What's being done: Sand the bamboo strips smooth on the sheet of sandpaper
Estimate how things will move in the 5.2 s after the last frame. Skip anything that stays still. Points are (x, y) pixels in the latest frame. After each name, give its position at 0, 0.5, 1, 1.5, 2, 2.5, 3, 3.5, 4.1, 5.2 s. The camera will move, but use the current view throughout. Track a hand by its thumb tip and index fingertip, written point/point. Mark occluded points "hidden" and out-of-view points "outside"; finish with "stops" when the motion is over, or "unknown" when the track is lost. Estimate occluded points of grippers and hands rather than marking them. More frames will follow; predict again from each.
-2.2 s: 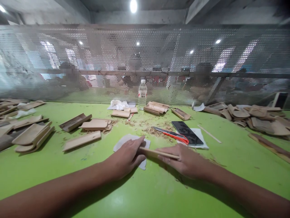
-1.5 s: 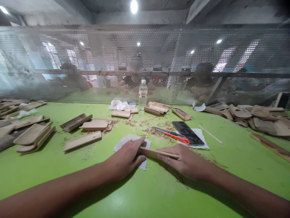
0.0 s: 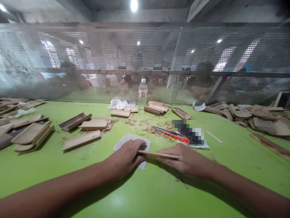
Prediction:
curved bamboo strip: (159, 156) (160, 152) (159, 156) (160, 151) (160, 151) (161, 151) (160, 153) (161, 156) (162, 150) (164, 146)
left hand: (145, 157)/(146, 149) (144, 157)/(147, 145) (145, 157)/(149, 145) (145, 157)/(148, 144) (145, 157)/(148, 144) (145, 158)/(147, 143) (145, 158)/(148, 144) (145, 159)/(148, 144) (146, 159)/(149, 144) (146, 160)/(148, 140)
right hand: (158, 160)/(162, 168) (158, 157)/(166, 165) (158, 160)/(166, 168) (159, 159)/(166, 168) (158, 159)/(165, 169) (159, 161)/(166, 169) (159, 162)/(164, 168) (160, 162)/(168, 168) (162, 158)/(169, 166) (162, 156)/(170, 166)

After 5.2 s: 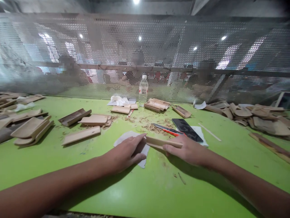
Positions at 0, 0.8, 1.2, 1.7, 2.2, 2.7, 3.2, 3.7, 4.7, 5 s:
curved bamboo strip: (164, 144) (162, 148) (158, 157) (159, 153) (158, 158) (158, 157) (159, 156) (160, 152) (159, 160) (159, 160)
left hand: (146, 157)/(148, 137) (145, 161)/(147, 137) (145, 161)/(148, 137) (145, 161)/(147, 137) (144, 161)/(147, 137) (145, 159)/(148, 140) (146, 159)/(149, 143) (145, 159)/(148, 138) (146, 160)/(149, 142) (145, 161)/(149, 146)
right hand: (162, 154)/(169, 164) (161, 157)/(170, 167) (162, 159)/(170, 169) (160, 159)/(169, 168) (160, 164)/(171, 170) (159, 164)/(172, 171) (162, 161)/(172, 166) (165, 160)/(171, 167) (165, 162)/(172, 169) (164, 163)/(173, 169)

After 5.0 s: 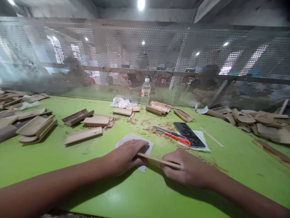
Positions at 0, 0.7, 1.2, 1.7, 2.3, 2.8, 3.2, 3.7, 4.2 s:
curved bamboo strip: (159, 162) (162, 153) (161, 153) (162, 154) (161, 154) (164, 144) (167, 141) (159, 158) (160, 157)
left hand: (146, 162)/(150, 147) (147, 162)/(150, 148) (146, 162)/(149, 143) (147, 160)/(149, 146) (147, 160)/(149, 146) (147, 160)/(146, 135) stops
right hand: (165, 164)/(173, 172) (166, 161)/(173, 169) (163, 159)/(170, 169) (162, 160)/(173, 168) (160, 160)/(173, 168) (163, 149)/(171, 161) (165, 147)/(174, 160) (164, 161)/(172, 172) (168, 164)/(175, 172)

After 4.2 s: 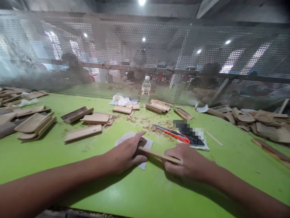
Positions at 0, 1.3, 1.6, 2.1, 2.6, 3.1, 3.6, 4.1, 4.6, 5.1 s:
curved bamboo strip: (159, 156) (161, 156) (160, 158) (160, 155) (160, 155) (161, 156) (161, 152) (173, 133) (164, 143) (165, 143)
left hand: (146, 158)/(147, 133) (147, 159)/(148, 135) (146, 159)/(149, 145) (147, 158)/(149, 149) (148, 156)/(149, 149) (147, 156)/(149, 149) (147, 156)/(149, 140) (147, 157)/(149, 137) (148, 143)/(148, 139) (144, 136)/(149, 140)
right hand: (167, 162)/(174, 170) (169, 159)/(175, 166) (167, 163)/(174, 171) (163, 162)/(175, 169) (163, 162)/(175, 169) (162, 163)/(175, 169) (161, 157)/(173, 166) (172, 137)/(181, 156) (168, 146)/(168, 151) (170, 146)/(169, 152)

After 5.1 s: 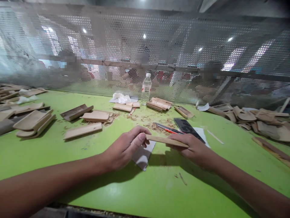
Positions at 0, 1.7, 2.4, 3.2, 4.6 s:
curved bamboo strip: (166, 141) (167, 141) (165, 143) (167, 147) (167, 145)
left hand: (146, 134)/(150, 138) (149, 161)/(145, 127) (149, 162)/(146, 130) (150, 164)/(147, 131) (158, 157)/(159, 142)
right hand: (171, 145)/(170, 150) (163, 146)/(176, 160) (161, 150)/(178, 164) (161, 152)/(186, 164) (169, 135)/(171, 149)

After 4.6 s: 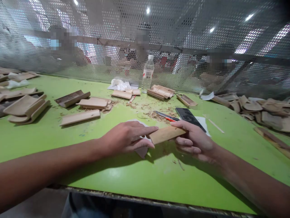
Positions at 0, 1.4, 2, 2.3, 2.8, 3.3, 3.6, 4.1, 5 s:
curved bamboo strip: (167, 133) (175, 132) (168, 133) (169, 129) (165, 126) (165, 129) (167, 127) (159, 140) (159, 133)
left hand: (157, 145)/(158, 130) (151, 137)/(152, 143) (145, 128)/(149, 128) (149, 137)/(152, 129) (144, 133)/(145, 116) (146, 142)/(144, 117) stops
right hand: (169, 123)/(170, 137) (172, 141)/(171, 147) (164, 143)/(174, 159) (169, 134)/(174, 157) (165, 128)/(172, 147) (164, 133)/(169, 146) (164, 133)/(176, 144) (162, 141)/(172, 153) (161, 140)/(174, 150)

